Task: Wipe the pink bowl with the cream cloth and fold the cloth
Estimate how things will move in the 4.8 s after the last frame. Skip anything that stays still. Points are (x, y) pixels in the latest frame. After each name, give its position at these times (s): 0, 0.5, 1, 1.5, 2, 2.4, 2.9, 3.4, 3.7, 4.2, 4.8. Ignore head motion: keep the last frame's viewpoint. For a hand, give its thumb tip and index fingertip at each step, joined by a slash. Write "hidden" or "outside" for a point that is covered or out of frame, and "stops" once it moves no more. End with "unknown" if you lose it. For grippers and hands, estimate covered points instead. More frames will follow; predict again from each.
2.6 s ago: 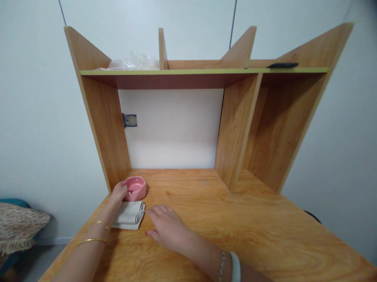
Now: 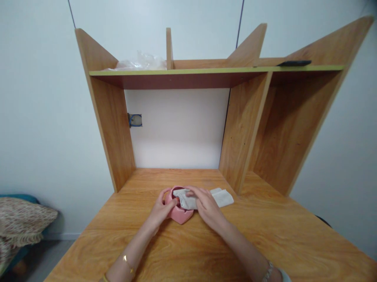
pink faceted bowl: (179, 206) (183, 205) (189, 208) (188, 203) (186, 194) (187, 195) (187, 200) (187, 196) (188, 192) (186, 194) (188, 201)
left hand: (178, 198)/(172, 190) (183, 203)/(179, 187) (186, 212)/(188, 188) (186, 205)/(176, 183) (192, 208)/(182, 200) (193, 210)/(183, 198) (190, 212)/(177, 188) (189, 207)/(172, 186) (195, 212)/(183, 195) (192, 208)/(182, 198) (188, 212)/(183, 195)
right hand: (196, 197)/(184, 189) (191, 207)/(198, 187) (196, 201)/(202, 183) (198, 197)/(200, 180) (190, 197)/(193, 188) (192, 197)/(197, 186) (196, 198)/(203, 180) (197, 194)/(201, 180) (195, 195)/(196, 186) (191, 197)/(200, 184) (197, 198)/(204, 180)

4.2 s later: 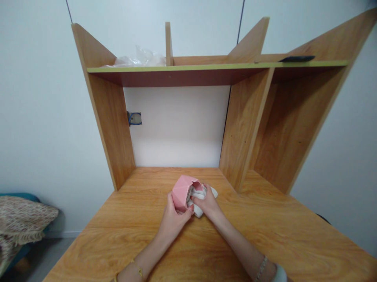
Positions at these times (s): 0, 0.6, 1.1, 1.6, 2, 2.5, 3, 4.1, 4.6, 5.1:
pink faceted bowl: (186, 193) (188, 199) (189, 201) (185, 202) (190, 191) (188, 193) (189, 203) (187, 196) (188, 201) (187, 198)
left hand: (192, 206)/(182, 196) (189, 210)/(183, 194) (187, 211)/(182, 192) (186, 205)/(169, 182) (196, 213)/(181, 190) (193, 210)/(183, 195) (188, 214)/(179, 189) (194, 212)/(182, 194) (190, 214)/(172, 185) (186, 205)/(173, 182)
right hand: (191, 195)/(200, 183) (197, 196)/(204, 178) (197, 195)/(204, 178) (198, 198)/(196, 181) (198, 195)/(197, 183) (195, 198)/(199, 180) (198, 194)/(206, 173) (196, 197)/(203, 178) (199, 195)/(204, 172) (200, 193)/(204, 172)

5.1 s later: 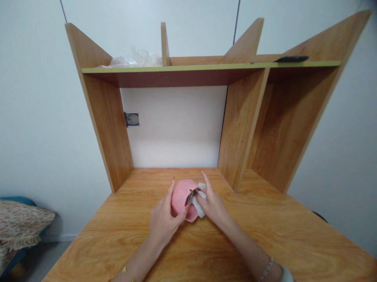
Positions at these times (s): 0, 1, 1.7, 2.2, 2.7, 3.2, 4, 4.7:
pink faceted bowl: (185, 199) (186, 198) (186, 203) (184, 200) (183, 191) (187, 199) (187, 207) (187, 196)
cream cloth: (199, 201) (198, 206) (197, 202) (197, 202) (195, 204) (199, 210) (199, 205) (199, 210)
left hand: (185, 206)/(171, 183) (189, 211)/(175, 184) (184, 214)/(176, 184) (183, 205)/(170, 180) (190, 207)/(180, 197) (190, 213)/(181, 195) (186, 212)/(178, 189) (192, 213)/(179, 189)
right hand: (198, 194)/(202, 172) (194, 198)/(204, 176) (196, 195)/(202, 172) (199, 196)/(199, 179) (189, 195)/(196, 183) (197, 200)/(201, 178) (199, 199)/(198, 179) (196, 195)/(205, 176)

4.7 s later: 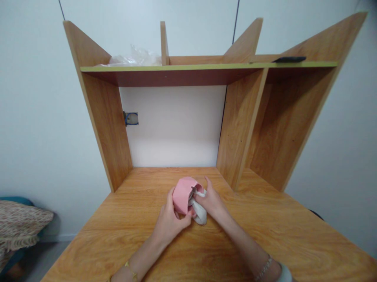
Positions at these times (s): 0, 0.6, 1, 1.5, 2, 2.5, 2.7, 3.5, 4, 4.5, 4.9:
pink faceted bowl: (186, 195) (178, 192) (174, 188) (174, 186) (184, 189) (221, 187) (224, 189) stops
cream cloth: (199, 209) (199, 191) (202, 196) (179, 204) (179, 204) (179, 204) (179, 204) (179, 204) (179, 204) (180, 203) (172, 196)
left hand: (191, 212)/(178, 189) (177, 196)/(171, 194) (168, 190)/(167, 196) (169, 190)/(168, 192) (183, 199)/(175, 189) (175, 197)/(176, 192) (170, 195)/(172, 191) (169, 195)/(171, 192) (171, 198)/(171, 192) (177, 208)/(176, 195) (165, 191)/(161, 181)
right hand: (196, 194)/(205, 175) (200, 186)/(205, 175) (208, 191)/(208, 189) (193, 188)/(189, 199) (196, 190)/(191, 183) (235, 184)/(231, 176) (238, 185)/(233, 177) (235, 188)/(230, 180) (231, 180)/(234, 174) (197, 201)/(191, 192) (199, 203)/(193, 193)

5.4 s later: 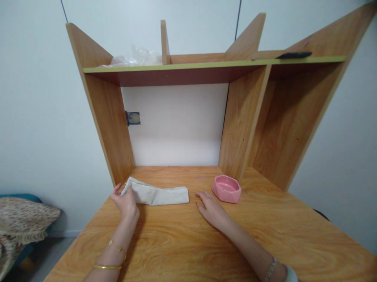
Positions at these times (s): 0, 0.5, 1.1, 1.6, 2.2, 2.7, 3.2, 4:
cream cloth: (156, 194) (156, 196) (160, 197) (201, 204) (200, 209) (192, 209) (198, 208) (215, 216)
left hand: (131, 188)/(120, 185) (146, 189)/(152, 187) (152, 194)/(156, 197) (171, 206)/(182, 203) (171, 209)/(178, 211) (167, 202)/(175, 198) (179, 207)/(183, 206) (171, 213)/(180, 213)
right hand: (199, 203)/(195, 195) (193, 197)/(198, 207) (187, 198)/(188, 199) (226, 195)/(224, 194) (196, 185)/(198, 185) (184, 193)/(186, 196) (212, 203)/(211, 200) (228, 216)/(235, 216)

